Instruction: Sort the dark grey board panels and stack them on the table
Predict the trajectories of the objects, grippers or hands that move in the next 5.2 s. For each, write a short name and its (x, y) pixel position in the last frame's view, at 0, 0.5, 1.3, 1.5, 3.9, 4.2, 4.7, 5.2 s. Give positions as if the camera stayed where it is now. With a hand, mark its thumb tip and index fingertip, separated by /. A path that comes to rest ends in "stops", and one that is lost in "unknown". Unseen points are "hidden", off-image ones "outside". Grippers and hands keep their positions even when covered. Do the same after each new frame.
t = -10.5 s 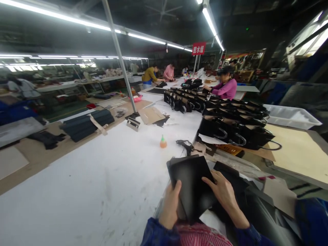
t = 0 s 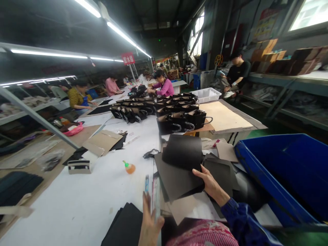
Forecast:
bunch of dark grey board panels: (179, 169) (160, 199) (142, 193) (142, 196) (128, 201) (121, 198) (128, 187) hidden
dark grey board panel: hidden hidden hidden hidden (177, 163) (156, 170) hidden hidden
right hand: (192, 169)/(190, 163) (175, 186)/(170, 169) (166, 177)/(155, 176) (155, 213)/(147, 201) (185, 162)/(187, 155) (166, 159)/(166, 156) (134, 193)/(141, 189) outside

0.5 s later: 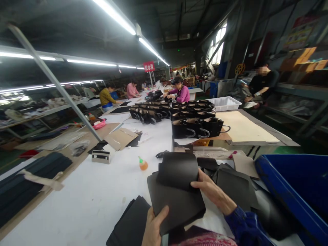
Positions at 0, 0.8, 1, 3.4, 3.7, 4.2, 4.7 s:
bunch of dark grey board panels: (176, 193) (161, 183) (159, 187) (146, 191) (140, 186) (148, 176) hidden
dark grey board panel: hidden hidden hidden (194, 164) (174, 166) hidden hidden
right hand: (191, 184)/(186, 168) (185, 172)/(176, 169) (171, 204)/(163, 192) (203, 162)/(204, 157) (184, 157)/(183, 155) (155, 181)/(159, 181) (143, 222)/(144, 227)

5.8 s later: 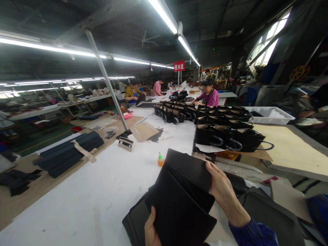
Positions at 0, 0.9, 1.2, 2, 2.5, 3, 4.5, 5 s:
bunch of dark grey board panels: (179, 207) (177, 220) (156, 209) (179, 214) (180, 225) (147, 198) hidden hidden
dark grey board panel: (189, 169) (195, 167) (193, 171) (185, 162) hidden hidden hidden hidden
left hand: (157, 205)/(165, 202) (163, 225)/(167, 218) (155, 212)/(155, 204) (162, 200)/(170, 198) (162, 213)/(164, 208) (148, 208)/(146, 198) unknown
right hand: (204, 161)/(201, 161) (219, 158)/(215, 159) (219, 153)/(213, 154) (214, 159)/(204, 158) (209, 236)/(195, 231) (163, 229)/(154, 196) (260, 207)/(264, 205) (275, 211)/(281, 208)

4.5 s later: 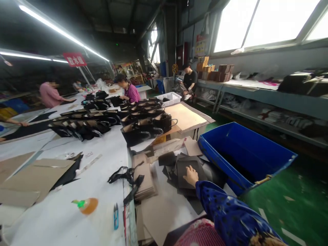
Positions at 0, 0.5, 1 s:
right hand: (182, 171)/(184, 166) (189, 164)/(191, 159) unknown

